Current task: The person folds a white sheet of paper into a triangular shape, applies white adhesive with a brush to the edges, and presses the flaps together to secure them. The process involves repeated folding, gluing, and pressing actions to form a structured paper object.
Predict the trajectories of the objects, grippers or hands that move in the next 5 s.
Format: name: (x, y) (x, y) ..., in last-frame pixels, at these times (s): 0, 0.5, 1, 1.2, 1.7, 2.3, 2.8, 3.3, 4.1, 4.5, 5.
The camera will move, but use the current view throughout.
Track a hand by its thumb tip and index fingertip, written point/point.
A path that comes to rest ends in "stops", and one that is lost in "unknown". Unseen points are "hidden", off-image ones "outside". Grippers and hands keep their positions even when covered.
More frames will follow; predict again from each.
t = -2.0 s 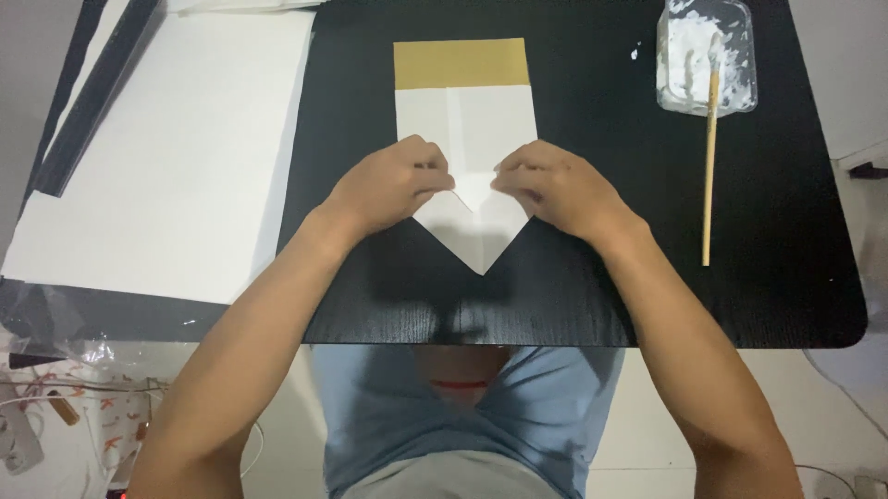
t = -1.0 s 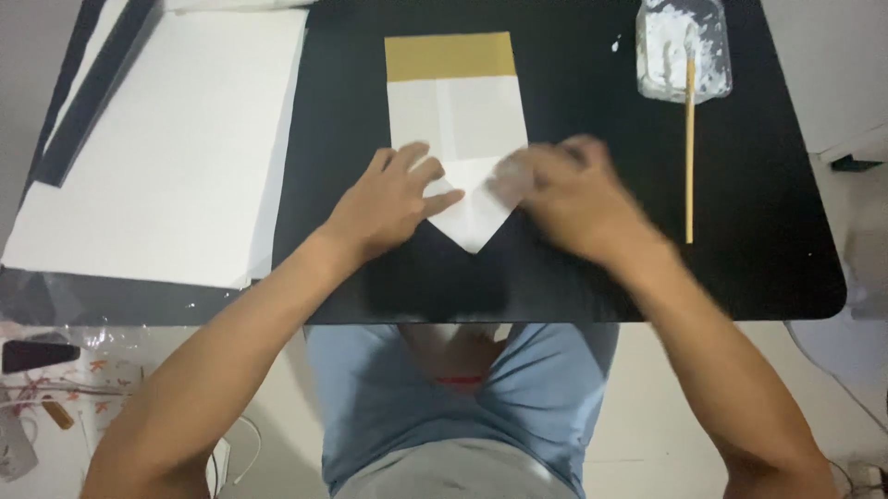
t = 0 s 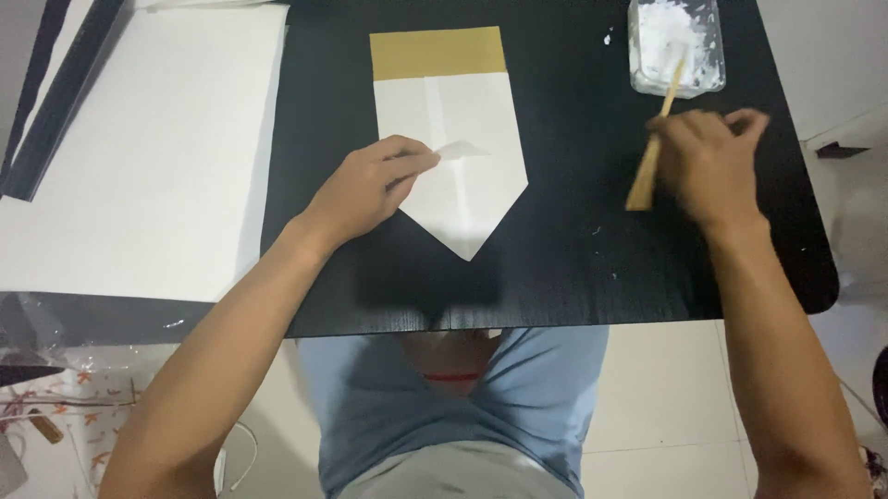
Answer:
wooden glue brush: (660, 125) (782, 56) (786, 56) (724, 144) (596, 235) (588, 220) (580, 230) (584, 228) (622, 199) (687, 154) (784, 77)
right hand: (664, 142)/(651, 126) (806, 45)/(795, 53) (849, 62)/(818, 63) (763, 155)/(759, 160) (591, 222)/(575, 216) (590, 211)/(574, 202) (578, 221)/(562, 214) (578, 218)/(562, 212) (636, 200)/(633, 207) (745, 162)/(713, 157) (818, 85)/(805, 82)

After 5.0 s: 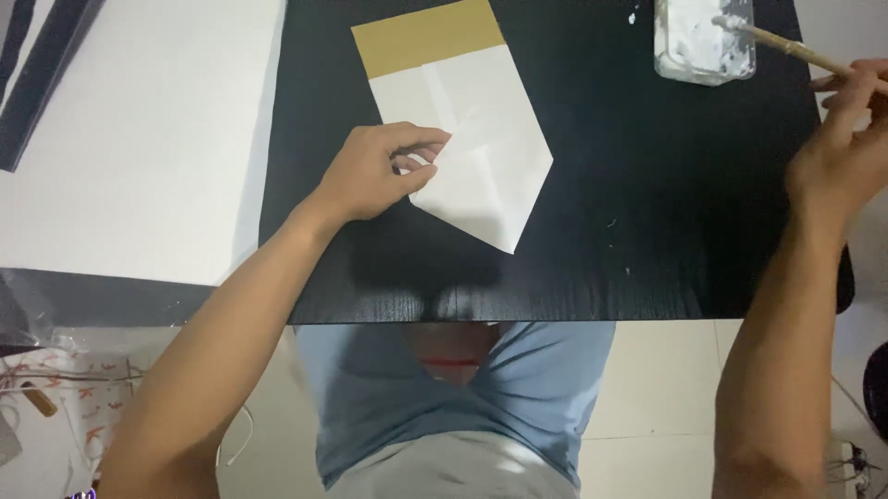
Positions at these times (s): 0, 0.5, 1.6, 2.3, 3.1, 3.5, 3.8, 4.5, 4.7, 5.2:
folded white paper bag with tan band: (454, 118) (455, 116) (455, 119) (455, 120) (455, 120) (456, 119) (459, 125) (465, 136) stops
wooden glue brush: (830, 65) (830, 66) (632, 211) (621, 208) (621, 205) (704, 154) (722, 116) (708, 100) (699, 92) (687, 66)
left hand: (429, 166)/(448, 142) (434, 167)/(447, 143) (430, 169)/(445, 138) (432, 170)/(446, 140) (431, 171)/(447, 138) (433, 170)/(450, 143) (437, 178)/(449, 144) stops
right hand: (865, 75)/(849, 71) (815, 57)/(808, 63) (629, 203)/(619, 199) (606, 196)/(596, 191) (610, 192)/(597, 185) (711, 145)/(704, 138) (738, 99)/(715, 111) (726, 85)/(707, 91) (702, 78)/(682, 92) (678, 54)/(660, 68)

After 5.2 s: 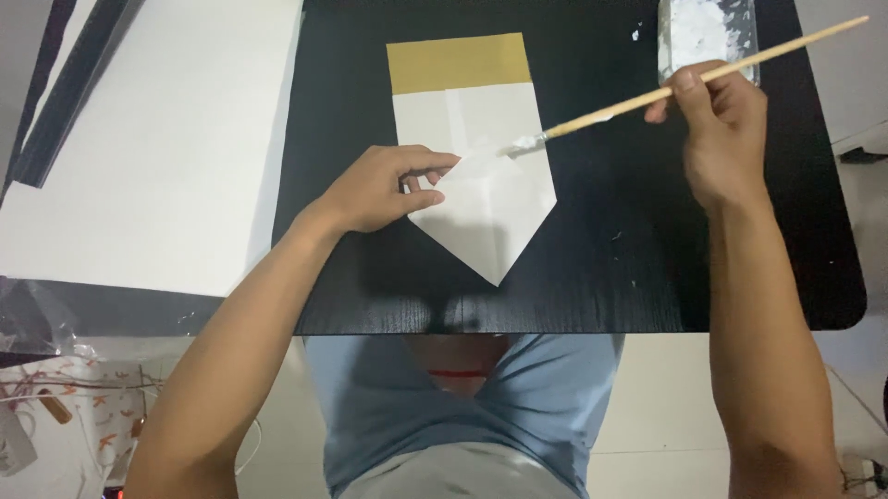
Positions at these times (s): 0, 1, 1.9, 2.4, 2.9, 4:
wooden glue brush: (687, 83) (683, 86) (730, 103) stops
left hand: (439, 195)/(455, 167) (440, 196)/(457, 167) (444, 191)/(470, 182) (441, 202)/(465, 196) (456, 199)/(466, 194) (457, 209)/(463, 206)
right hand: (679, 70)/(663, 84) (672, 77)/(658, 92) (731, 119)/(719, 96) unknown

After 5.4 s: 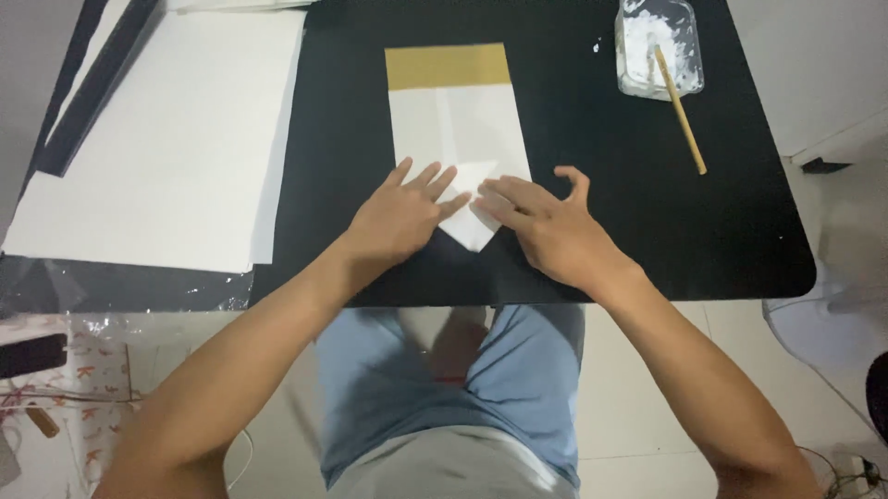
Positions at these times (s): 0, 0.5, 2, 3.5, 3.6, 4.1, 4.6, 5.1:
folded white paper bag with tan band: (458, 140) (458, 117) (459, 116) (456, 109) stops
wooden glue brush: (677, 101) (677, 101) (789, 63) (759, 59) (744, 85) (683, 175) (677, 174) (684, 166)
left hand: (438, 214)/(467, 199) (435, 203)/(455, 202) (417, 190)/(466, 160) (393, 241)/(439, 202) (397, 234)/(442, 201) (409, 234)/(446, 201) stops
right hand: (523, 224)/(487, 209) (707, 167)/(691, 117) (779, 55)/(773, 41) (841, 96)/(802, 91) (830, 110)/(799, 110) (720, 166)/(702, 170) (698, 168)/(678, 174) (700, 163)/(684, 169)

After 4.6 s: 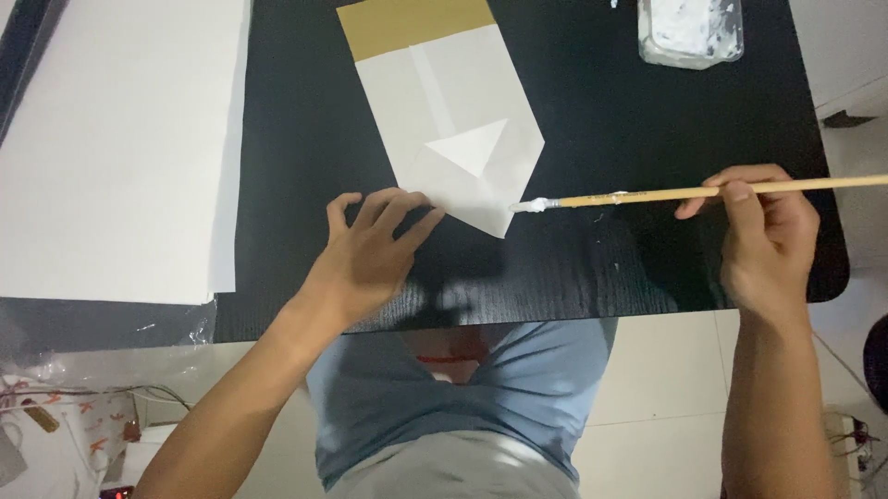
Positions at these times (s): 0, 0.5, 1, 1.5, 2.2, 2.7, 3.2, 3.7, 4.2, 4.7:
folded white paper bag with tan band: (440, 101) (440, 101) (440, 101) (441, 103) (448, 196) (447, 208) stops
wooden glue brush: (708, 191) (718, 184) (725, 191) (754, 172) (698, 79) stops
left hand: (392, 248)/(436, 216) (395, 246)/(434, 216) (398, 247)/(436, 215) (400, 247)/(435, 213) (441, 326)/(431, 309) (430, 321)/(429, 332) (443, 345)/(452, 339) (451, 335)/(449, 331) stops
right hand: (731, 180)/(706, 185) (735, 174)/(714, 178) (733, 185)/(717, 185) (794, 186)/(785, 177) (732, 127)/(725, 50) (733, 242)/(744, 225) (471, 371)/(465, 344) (476, 360)/(472, 355) (475, 363)/(487, 367) (481, 339)/(480, 320)

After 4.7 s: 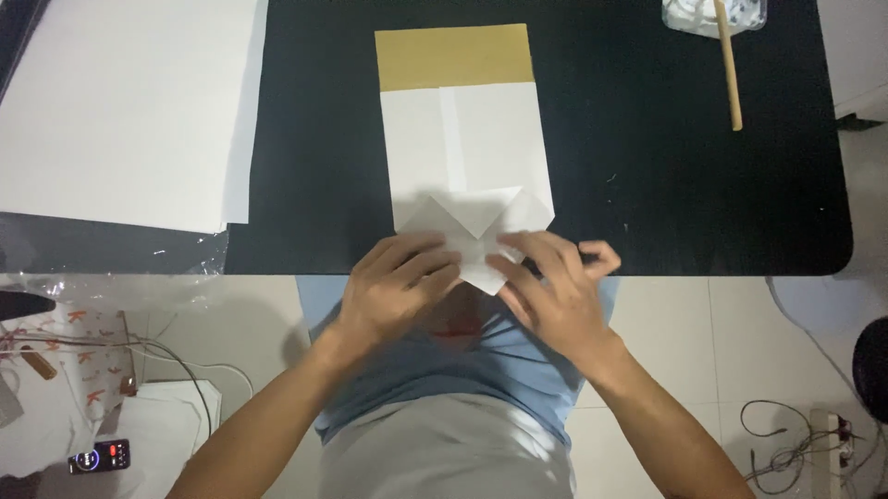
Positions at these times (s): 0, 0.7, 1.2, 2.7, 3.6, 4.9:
folded white paper bag with tan band: (463, 152) (466, 156) (467, 155) (446, 138) (448, 135) (450, 113)
left hand: (462, 272)/(461, 275) (454, 270)/(459, 258) (456, 265)/(470, 245) (450, 247)/(470, 216) (448, 246)/(457, 214) (443, 236)/(445, 239)
right hand: (491, 284)/(491, 264) (501, 254)/(509, 237) (493, 250)/(490, 236) (472, 292)/(475, 249) (493, 249)/(495, 230) (738, 173)/(759, 158)

